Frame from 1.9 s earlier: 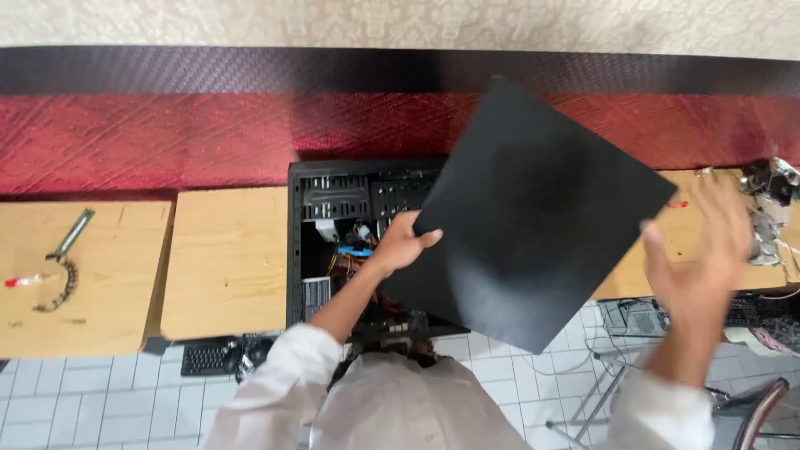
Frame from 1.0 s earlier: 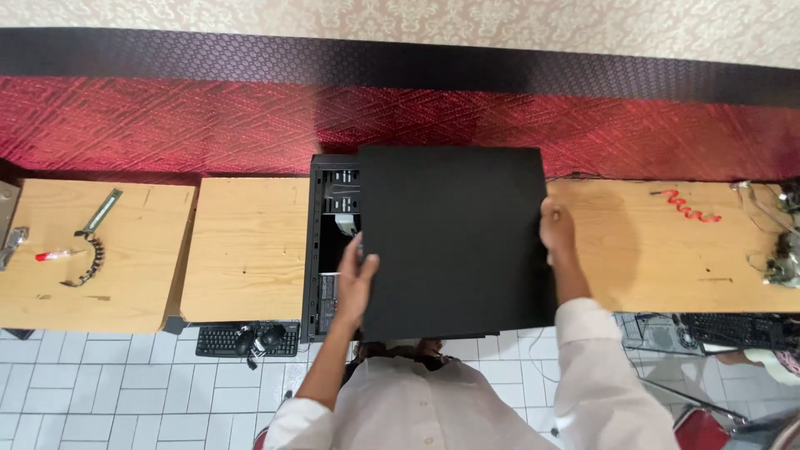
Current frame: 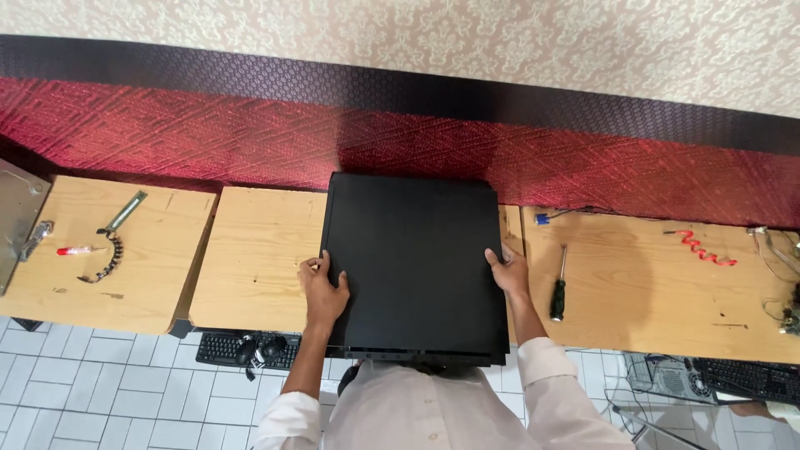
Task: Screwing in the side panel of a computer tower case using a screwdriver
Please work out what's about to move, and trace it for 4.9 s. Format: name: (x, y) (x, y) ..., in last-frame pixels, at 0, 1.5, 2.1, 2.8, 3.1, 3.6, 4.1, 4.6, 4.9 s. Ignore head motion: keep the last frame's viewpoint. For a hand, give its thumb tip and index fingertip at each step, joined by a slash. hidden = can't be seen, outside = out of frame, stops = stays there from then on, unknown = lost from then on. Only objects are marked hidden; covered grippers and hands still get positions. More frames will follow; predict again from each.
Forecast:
black computer side panel: (415, 262) (412, 273) (436, 291) (419, 283) (415, 274) stops
left hand: (341, 274)/(325, 251) (323, 268)/(316, 259) (297, 285)/(312, 274) (344, 290)/(328, 264) (343, 275)/(328, 254) (344, 277)/(326, 255) (341, 278)/(320, 264) stops
right hand: (484, 248)/(494, 238) (489, 260)/(497, 246) (545, 297)/(544, 296) (434, 366)/(448, 364) (421, 364)/(432, 362) (413, 363)/(424, 367) (426, 361)/(439, 364) (468, 355)/(476, 355) (457, 355)/(477, 343)

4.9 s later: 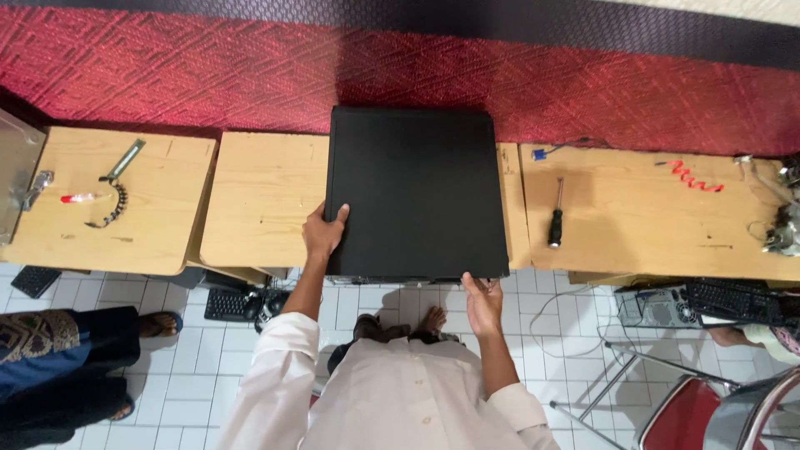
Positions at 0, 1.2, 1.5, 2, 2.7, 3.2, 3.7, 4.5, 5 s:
black computer side panel: (416, 195) (418, 196) (421, 192) (421, 184) (420, 178) (414, 187) stops
left hand: (349, 205)/(329, 198) (357, 279)/(344, 233) (360, 275)/(349, 230) (365, 269)/(330, 221) (367, 260)/(334, 212) (375, 258)/(355, 198) (463, 226)/(467, 215) (442, 230)/(447, 226) (435, 203)/(436, 194)
right hand: (465, 266)/(482, 258) (489, 276)/(500, 259) (494, 273)/(503, 252) (523, 258)/(521, 243) (490, 242)/(494, 237) (511, 206)/(519, 203) (461, 228)/(467, 218) (530, 231)/(543, 211) (534, 229)/(548, 222)

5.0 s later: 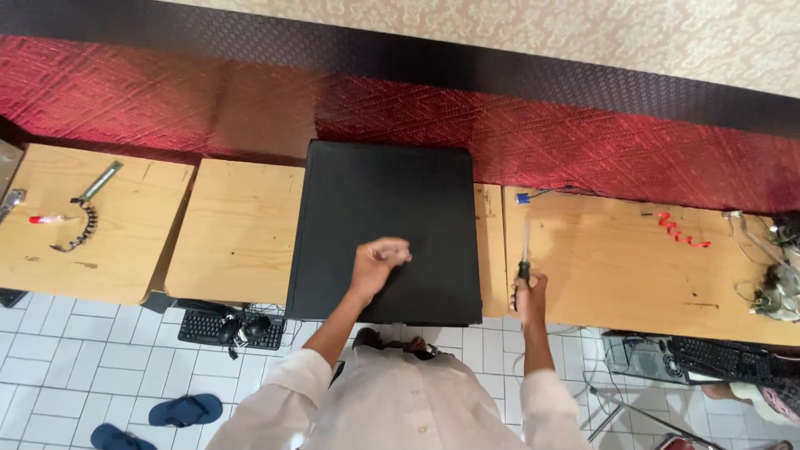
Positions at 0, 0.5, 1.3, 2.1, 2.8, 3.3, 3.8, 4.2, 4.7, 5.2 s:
black-handled screwdriver: (524, 266) (464, 287) (459, 297) (466, 305) (477, 312) (469, 334) (482, 389) (474, 389) (477, 383) (471, 382)
small metal screw: hidden (415, 225) (396, 238) (406, 234) (425, 250) (457, 282) hidden hidden hidden hidden
left hand: (407, 255)/(408, 245) (413, 225)/(414, 204) (400, 239)/(407, 226) (410, 236)/(414, 220) (418, 241)/(434, 237) (457, 285)/(474, 277) (437, 337)/(460, 303) (438, 331)/(461, 306) (440, 325)/(460, 305) (438, 325)/(459, 306)
right hand: (514, 281)/(529, 273) (469, 311)/(471, 281) (462, 326)/(458, 293) (472, 336)/(466, 302) (491, 334)/(475, 322) (478, 350)/(457, 350) (489, 405)/(478, 389) (481, 411)/(475, 398) (485, 404)/(479, 392) (479, 402)/(472, 390)

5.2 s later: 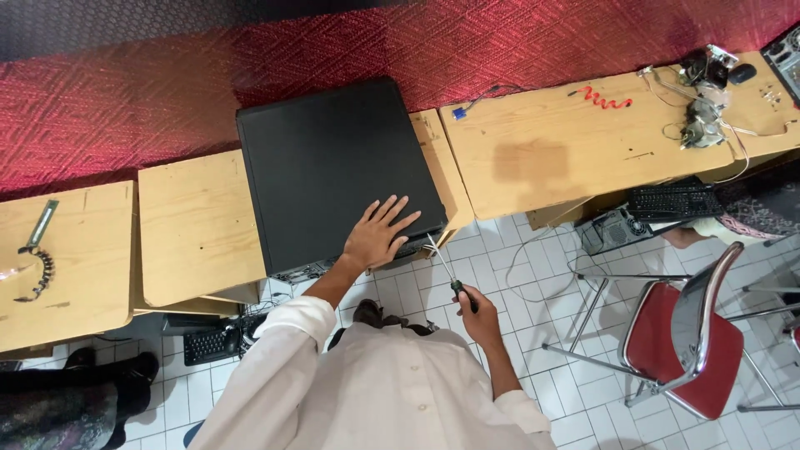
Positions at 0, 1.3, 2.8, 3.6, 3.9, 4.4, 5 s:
black-handled screwdriver: (455, 281) (448, 281) (439, 284) stops
right hand: (464, 292)/(457, 286) (455, 292)/(450, 284) (455, 291)/(440, 304) (446, 300)/(449, 302) (442, 312)/(450, 306) (443, 312)/(449, 317) (448, 302)/(434, 305)

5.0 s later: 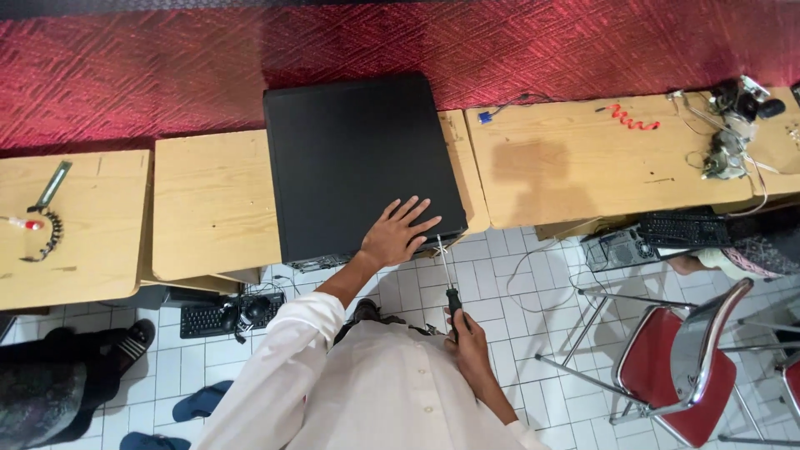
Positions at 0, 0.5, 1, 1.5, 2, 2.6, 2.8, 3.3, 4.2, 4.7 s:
left hand: (424, 238)/(440, 217) (410, 246)/(422, 230) (408, 244)/(421, 229) (402, 243)/(414, 235) (236, 229)/(230, 217) (256, 209)/(252, 205) (255, 197)/(256, 197) (253, 203)/(254, 204) (340, 217)/(337, 211) (380, 230)/(376, 220)
right hand: (459, 308)/(444, 309) (468, 299)/(447, 301) (468, 297)/(449, 309) (457, 303)/(457, 319) (459, 308)/(464, 318) (463, 310)/(469, 320) (476, 306)/(461, 316) stops

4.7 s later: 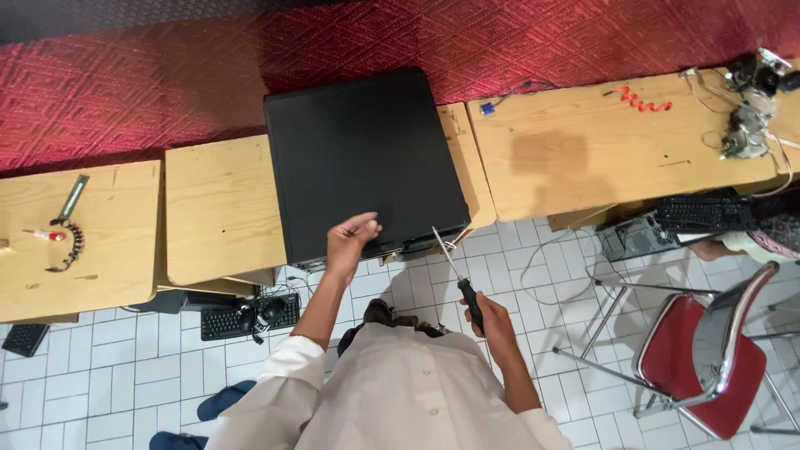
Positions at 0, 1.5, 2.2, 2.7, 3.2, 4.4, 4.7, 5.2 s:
left hand: (377, 224)/(373, 214) (360, 217)/(382, 215) (361, 216)/(381, 217) (418, 225)/(428, 221) (400, 197)/(412, 192) (429, 235)/(445, 228) (438, 231)/(441, 229) (437, 230)/(441, 230)
right hand: (480, 291)/(460, 303) (483, 296)/(474, 303) (474, 295)/(474, 303) (467, 294)/(453, 304) (470, 293)/(458, 306) (477, 293)/(454, 306) (461, 291)/(460, 309) (460, 300)/(461, 309)

